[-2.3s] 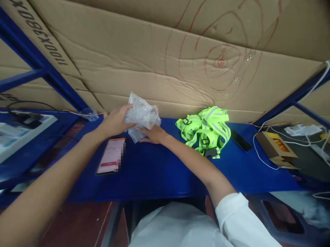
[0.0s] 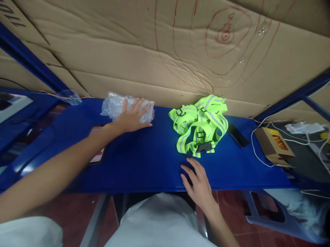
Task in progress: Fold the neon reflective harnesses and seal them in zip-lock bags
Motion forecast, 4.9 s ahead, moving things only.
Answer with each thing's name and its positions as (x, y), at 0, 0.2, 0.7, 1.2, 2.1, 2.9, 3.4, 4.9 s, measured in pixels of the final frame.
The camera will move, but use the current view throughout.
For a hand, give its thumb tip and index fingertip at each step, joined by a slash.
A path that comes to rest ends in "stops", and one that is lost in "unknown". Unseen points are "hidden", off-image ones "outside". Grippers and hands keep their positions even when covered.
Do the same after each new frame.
pile of neon reflective harnesses: (200, 123) (200, 123) (200, 123) (200, 123) (203, 122) (203, 115) stops
left hand: (152, 123)/(149, 103) (147, 120)/(145, 99) (149, 128)/(150, 109) (147, 130)/(146, 111) (174, 140)/(178, 127) (181, 135)/(182, 124) (179, 138)/(180, 127) (152, 157)/(153, 156)
right hand: (184, 175)/(181, 167) (184, 175)/(182, 167) (184, 175)/(181, 167) (185, 176)/(182, 168) (195, 144)/(201, 139) (213, 102)/(229, 92) (193, 125)/(194, 116) (174, 150)/(181, 154)

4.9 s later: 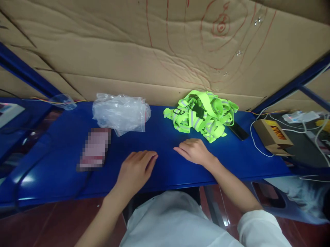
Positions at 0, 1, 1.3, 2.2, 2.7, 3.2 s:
neon reflective harness: hidden (252, 120) (271, 104) (180, 152) (171, 147) (171, 152)
left hand: (155, 157)/(156, 156) (168, 169)/(169, 169) (169, 165)/(170, 160) (179, 147)/(181, 132) (156, 125)/(157, 122) (161, 126)/(167, 126)
right hand: (176, 149)/(183, 151) (276, 102)/(284, 90) outside/(328, 81) (195, 136)/(195, 127) (192, 129)/(188, 119) (175, 146)/(176, 131)

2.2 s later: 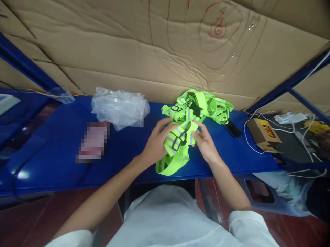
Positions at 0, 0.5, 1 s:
neon reflective harness: (177, 145) (168, 141) (167, 146)
left hand: (176, 141)/(178, 127) (154, 120)/(155, 117) (159, 120)/(164, 121)
right hand: (191, 131)/(191, 123) (189, 125)/(185, 116) (172, 141)/(173, 126)

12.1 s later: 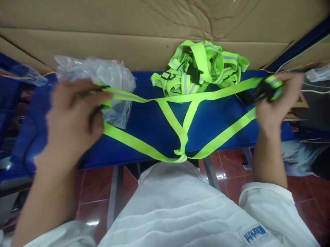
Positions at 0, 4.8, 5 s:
neon reflective harness: (180, 123) (170, 116) (171, 118)
left hand: (110, 116)/(123, 103) outside outside
right hand: (265, 93)/(266, 82) (168, 143)/(161, 129) (167, 139)/(160, 133)

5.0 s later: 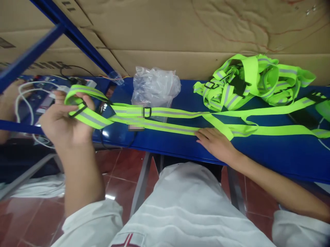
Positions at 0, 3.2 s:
neon reflective harness: (209, 122) (206, 130)
left hand: (77, 109)/(57, 92) (91, 145)/(71, 127)
right hand: (199, 141)/(192, 134) (123, 148)/(121, 122)

